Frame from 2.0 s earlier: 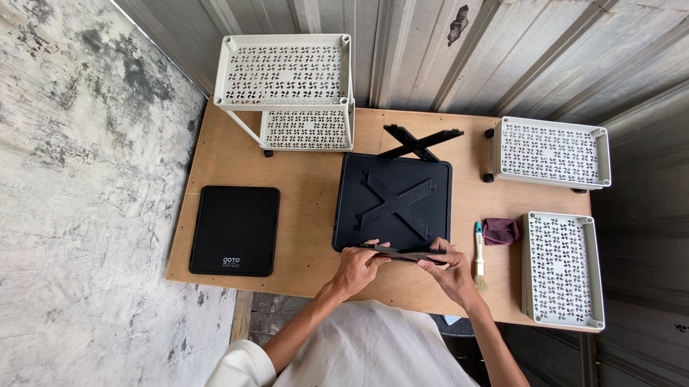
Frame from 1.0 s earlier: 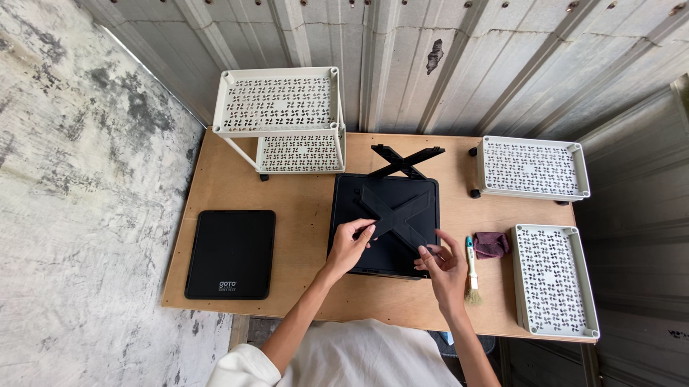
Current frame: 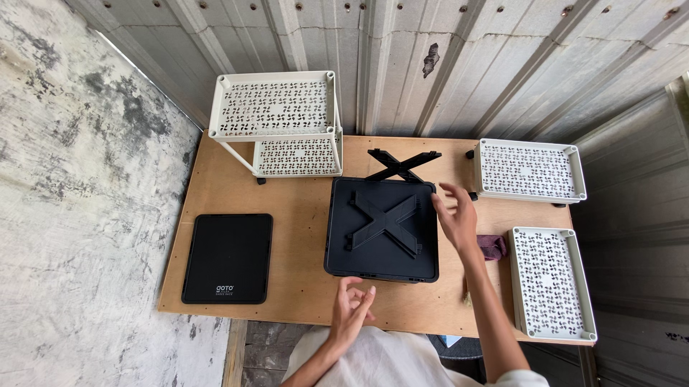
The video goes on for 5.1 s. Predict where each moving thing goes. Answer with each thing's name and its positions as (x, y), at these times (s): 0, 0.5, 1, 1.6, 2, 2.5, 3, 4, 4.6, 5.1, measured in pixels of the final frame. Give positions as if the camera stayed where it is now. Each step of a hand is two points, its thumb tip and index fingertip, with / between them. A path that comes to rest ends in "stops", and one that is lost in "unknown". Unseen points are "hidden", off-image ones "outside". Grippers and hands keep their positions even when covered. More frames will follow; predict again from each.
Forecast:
black square tiered rack: (382, 229) (385, 233) (378, 249) (380, 230) (380, 227) stops
black X-shaped brace: (384, 221) (388, 224) (383, 246) (377, 231) (377, 227) stops
black X-shaped brace: (399, 168) (422, 176) (441, 266) (369, 275) (366, 274) (381, 269) stops
left hand: (370, 290)/(357, 286) (366, 269)/(353, 256) (353, 224)/(334, 204) (404, 198)/(402, 182) (346, 201)/(352, 197) (360, 274)/(358, 266) (367, 271)/(364, 268) (363, 277)/(356, 265) (354, 274)/(353, 267) (352, 274)/(356, 262)
right hand: (432, 195)/(441, 183) (431, 193)/(434, 189) (412, 299)/(426, 283) (345, 302)/(353, 269) (384, 288)/(390, 294) (398, 276)/(399, 269) (391, 278)/(392, 270) (388, 280)/(389, 268) (387, 280)/(387, 272) (370, 281)/(377, 270)

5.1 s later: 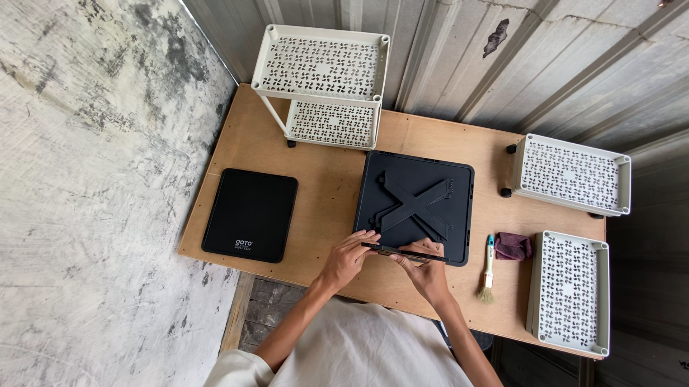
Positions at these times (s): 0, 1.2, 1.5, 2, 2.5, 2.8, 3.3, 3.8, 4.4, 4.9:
black X-shaped brace: (403, 253) (409, 249) (406, 254) (407, 254) (418, 209) (430, 210) (417, 205) (412, 207) stops
left hand: (372, 249)/(378, 238) (364, 247)/(375, 237) (371, 249)/(371, 244) (370, 247)/(369, 246) (377, 238)/(373, 220) (403, 234)/(402, 210) (405, 225)/(403, 203) (396, 229)/(390, 205) (394, 224)/(386, 206) (366, 175)/(353, 160)
right hand: (391, 259)/(398, 250) (389, 248)/(397, 258) (393, 262)/(401, 247) (422, 263)/(424, 259) (425, 251)/(422, 247) (409, 252)/(405, 248) (389, 234)/(383, 233) (419, 234)/(438, 213) (416, 230)/(432, 214) (497, 246)/(480, 257)

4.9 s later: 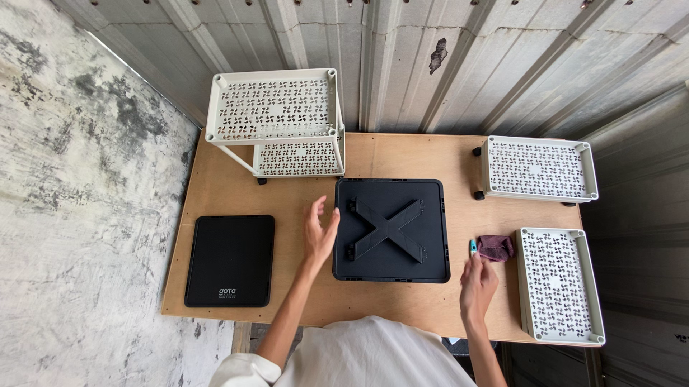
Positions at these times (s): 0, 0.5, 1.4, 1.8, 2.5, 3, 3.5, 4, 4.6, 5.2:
black square tiered rack: (391, 230) (388, 231) (399, 238) (379, 247) (374, 248) (382, 245) (384, 248) (405, 233) (396, 232) (392, 231)
black X-shaped brace: (386, 229) (383, 229) (402, 237) (387, 245) (389, 245) (392, 242) (393, 244) (410, 226) (396, 224) (389, 224)
left hand: (338, 208)/(324, 194) (373, 177)/(366, 182) (343, 251)/(345, 239) (344, 288)/(334, 253) (352, 264)/(345, 255) (351, 262)/(345, 251) (350, 261)/(346, 249) (392, 296)/(353, 262) (402, 284)/(391, 265) (414, 287)/(407, 273)
right hand: (477, 255)/(464, 268) (417, 281)/(404, 282) (452, 207)/(442, 214) (361, 283)/(363, 266) (335, 298)/(333, 285) (335, 294)/(331, 281) (337, 295)/(334, 282) (415, 299)/(416, 295) (444, 291)/(445, 267) (437, 268)/(433, 289)

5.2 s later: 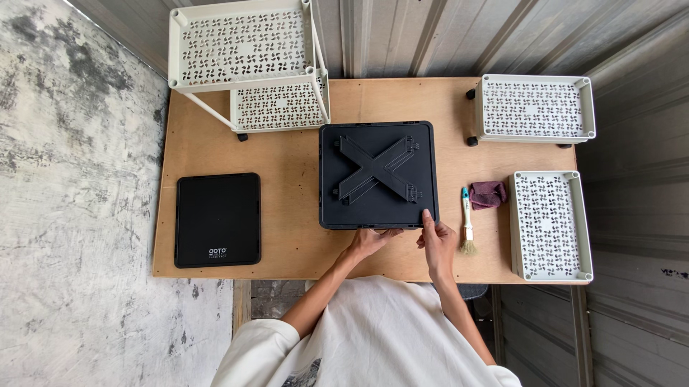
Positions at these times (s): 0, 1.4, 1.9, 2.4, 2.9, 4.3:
left hand: (402, 232)/(396, 219) (391, 215)/(378, 223) (388, 215)/(376, 213) (405, 231)/(396, 213) (406, 230)/(402, 216) (380, 225)/(378, 222)
right hand: (425, 211)/(421, 233) (387, 217)/(379, 227) (388, 218)/(377, 232) (430, 217)/(422, 217) (427, 218)/(419, 218) (377, 227)/(364, 211)

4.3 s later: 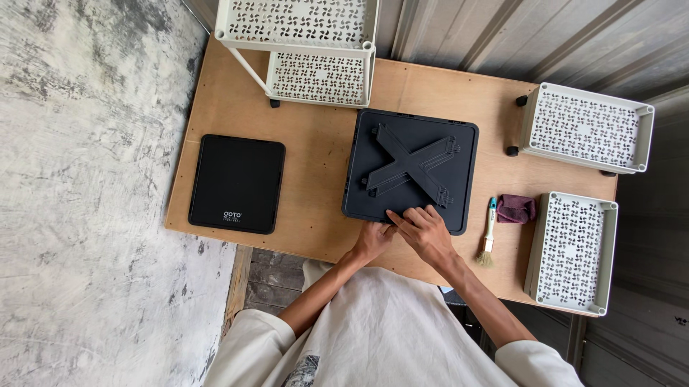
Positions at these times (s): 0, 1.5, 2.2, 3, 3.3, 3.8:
left hand: (398, 225)/(397, 222) (399, 226)/(398, 218) (404, 230)/(399, 217) (418, 232)/(415, 225) stops
right hand: (398, 228)/(389, 209) (395, 230)/(391, 213) (412, 233)/(406, 217) (444, 236)/(439, 215) stops

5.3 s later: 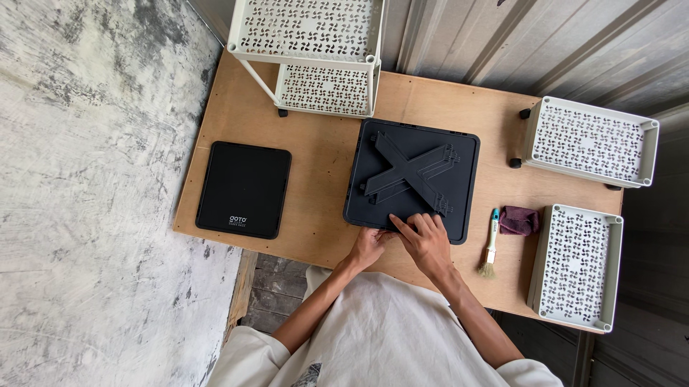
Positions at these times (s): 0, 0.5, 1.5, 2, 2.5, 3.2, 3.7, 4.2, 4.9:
black square tiered rack: (412, 181) (412, 180) (428, 186) (425, 187) (413, 185) (410, 182) stops
black X-shaped brace: (408, 172) (409, 171) (419, 179) (416, 181) (405, 183) (405, 183) (403, 182) stops
left hand: (396, 233)/(398, 226) (396, 235)/(399, 227) (352, 209)/(356, 178) (359, 166)/(363, 160) (367, 222)/(367, 215) (408, 246)/(407, 239) stops
right hand: (398, 232)/(391, 214) (399, 233)/(392, 216) (439, 249)/(438, 225) (426, 249)/(448, 239) (450, 219)/(457, 202) (434, 246)/(434, 222) (435, 246)/(431, 225) (434, 246)/(431, 225) (404, 251)/(411, 243)

